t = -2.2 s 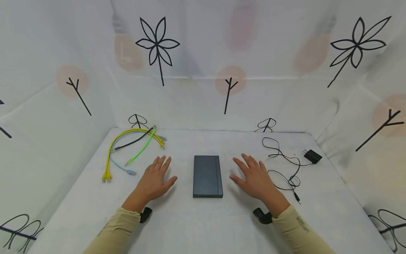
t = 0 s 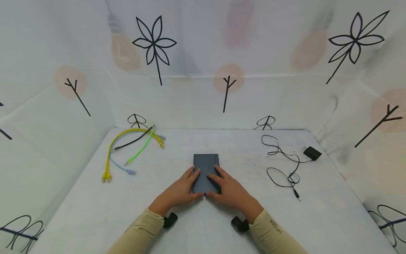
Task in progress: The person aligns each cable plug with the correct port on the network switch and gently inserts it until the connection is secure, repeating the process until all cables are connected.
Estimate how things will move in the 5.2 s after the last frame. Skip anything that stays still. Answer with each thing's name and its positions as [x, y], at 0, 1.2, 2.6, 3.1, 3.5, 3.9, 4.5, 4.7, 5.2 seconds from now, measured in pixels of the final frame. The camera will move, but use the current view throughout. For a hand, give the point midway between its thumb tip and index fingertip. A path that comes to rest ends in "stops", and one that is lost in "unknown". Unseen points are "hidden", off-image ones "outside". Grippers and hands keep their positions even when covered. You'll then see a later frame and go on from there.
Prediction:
dark gray network switch: [207, 174] [217, 167] [219, 165] [220, 165] hidden hidden hidden hidden hidden
right hand: [212, 185] [226, 178] [232, 176] [246, 175] [263, 175] [280, 178] [296, 182] [298, 183] [299, 185]

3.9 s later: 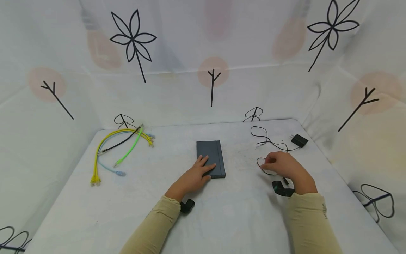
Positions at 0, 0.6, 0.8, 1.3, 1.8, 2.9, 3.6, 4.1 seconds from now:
right hand: [269, 167] [285, 170] [286, 172] [287, 173] [286, 174] [269, 161] [263, 153] [253, 143]

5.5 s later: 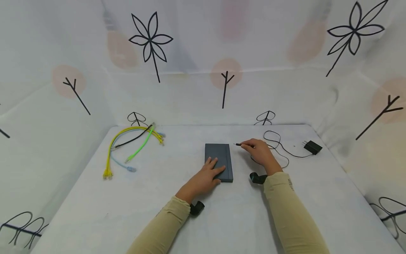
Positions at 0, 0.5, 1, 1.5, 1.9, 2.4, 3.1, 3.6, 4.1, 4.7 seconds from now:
right hand: [247, 145] [244, 147] [244, 148] [243, 149] stops

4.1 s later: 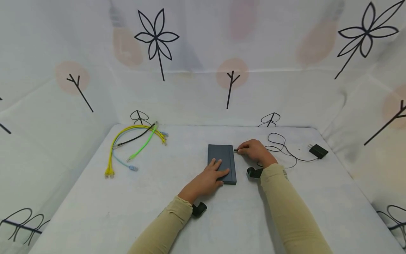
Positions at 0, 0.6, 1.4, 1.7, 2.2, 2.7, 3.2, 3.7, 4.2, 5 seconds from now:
right hand: [244, 151] [244, 151] [243, 151] [243, 150] [242, 150] [239, 151] [239, 156] [232, 163] [226, 169] [222, 174]

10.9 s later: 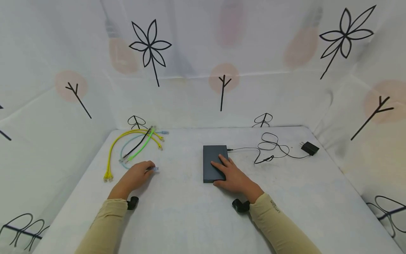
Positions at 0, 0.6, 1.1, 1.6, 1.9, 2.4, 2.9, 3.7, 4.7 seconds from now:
light blue ethernet cable: [123, 146] [125, 149] [128, 152] [132, 156] [136, 158] stops
left hand: [159, 171] [165, 178] [168, 185] [178, 189] [186, 191] [194, 186] [191, 177] [180, 149] [176, 134]

